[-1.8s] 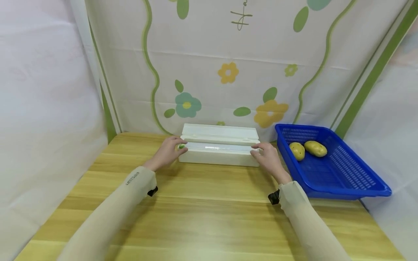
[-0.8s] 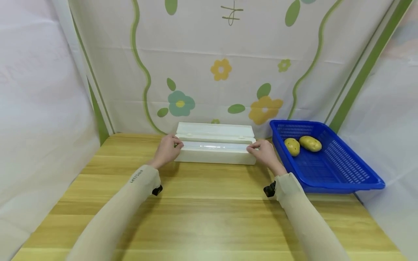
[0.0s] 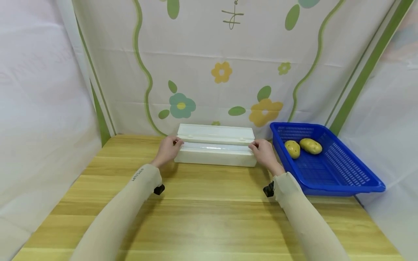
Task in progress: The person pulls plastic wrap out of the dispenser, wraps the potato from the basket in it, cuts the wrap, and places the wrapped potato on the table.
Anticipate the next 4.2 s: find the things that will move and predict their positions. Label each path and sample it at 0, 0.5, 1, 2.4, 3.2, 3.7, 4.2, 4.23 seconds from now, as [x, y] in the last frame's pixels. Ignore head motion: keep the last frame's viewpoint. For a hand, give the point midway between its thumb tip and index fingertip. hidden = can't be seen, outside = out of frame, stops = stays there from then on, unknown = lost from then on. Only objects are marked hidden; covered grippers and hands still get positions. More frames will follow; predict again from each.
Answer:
clear plastic wrap sheet: [216, 146] [217, 142] [218, 138] [219, 128] [221, 124] stops
left hand: [182, 143] [182, 135] [181, 129] [176, 107] [175, 98] [174, 96] [173, 93] unknown
right hand: [251, 147] [253, 140] [258, 132] [267, 111] [270, 103] [271, 101] [272, 98] unknown

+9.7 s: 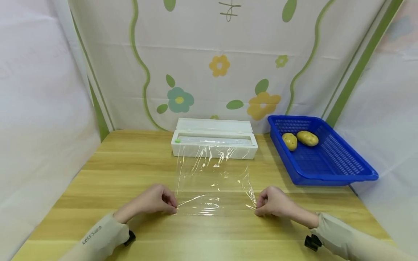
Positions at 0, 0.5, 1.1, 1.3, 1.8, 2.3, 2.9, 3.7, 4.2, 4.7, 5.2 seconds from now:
yellow potato: [290, 141] [290, 141] [290, 141] [290, 141] [290, 141] [290, 141] [290, 141] [288, 142] [287, 141] [298, 134] [306, 123]
right hand: [259, 214] [259, 215] [270, 190] [281, 169] [303, 133] [303, 122] [300, 129] [290, 143] [289, 143] [301, 134] [310, 124]

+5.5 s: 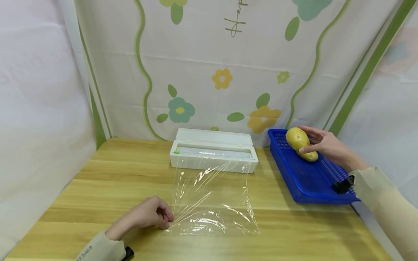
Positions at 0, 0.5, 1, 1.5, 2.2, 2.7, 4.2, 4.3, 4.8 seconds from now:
clear plastic wrap sheet: [212, 196] [213, 196] [208, 194] [205, 193] [211, 191] [211, 191] [213, 191] [213, 191] [213, 186]
yellow potato: [298, 140] [269, 152] [222, 189] [216, 198] [213, 209] [210, 208] stops
left hand: [169, 228] [169, 227] [168, 226] [169, 226] [169, 227] [169, 227] [190, 227] [190, 224] [189, 214]
right hand: [302, 138] [272, 152] [222, 190] [215, 200] [214, 209] [215, 206] [226, 234] [227, 231] [226, 217]

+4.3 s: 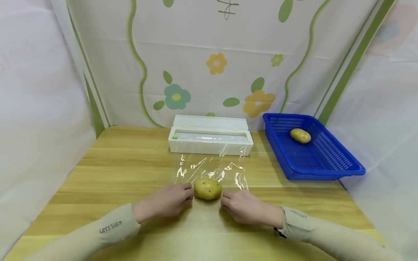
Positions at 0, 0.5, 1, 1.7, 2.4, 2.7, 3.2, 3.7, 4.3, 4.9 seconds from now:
clear plastic wrap sheet: [210, 173] [210, 168] [210, 168] [210, 165] [210, 163] [210, 161] [211, 162] [211, 163] [210, 161] [210, 157]
yellow potato: [208, 188] [208, 188] [208, 187] [207, 183] [208, 178] [209, 174] [209, 174] [212, 173] [210, 169] [210, 160]
left hand: [189, 203] [188, 194] [201, 188] [208, 182] [204, 169] [205, 174] [206, 176] [208, 175] [207, 169] [205, 162]
right hand: [224, 208] [223, 196] [223, 193] [217, 190] [212, 181] [212, 177] [212, 177] [214, 174] [214, 173] [214, 163]

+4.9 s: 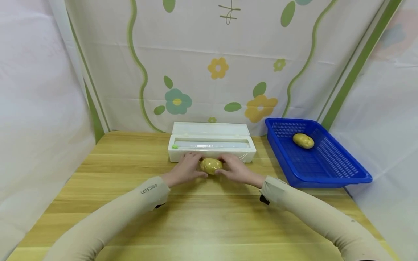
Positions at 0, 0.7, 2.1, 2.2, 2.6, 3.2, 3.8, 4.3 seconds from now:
clear plastic wrap sheet: [212, 163] [211, 162] [210, 161] [210, 161] [210, 162] [208, 163] [206, 163] [202, 164]
left hand: [206, 168] [206, 170] [205, 165] [204, 165] [203, 165] [196, 158] [175, 151] [179, 146]
right hand: [215, 169] [216, 167] [217, 161] [218, 161] [218, 164] [218, 164] [217, 164] [206, 153]

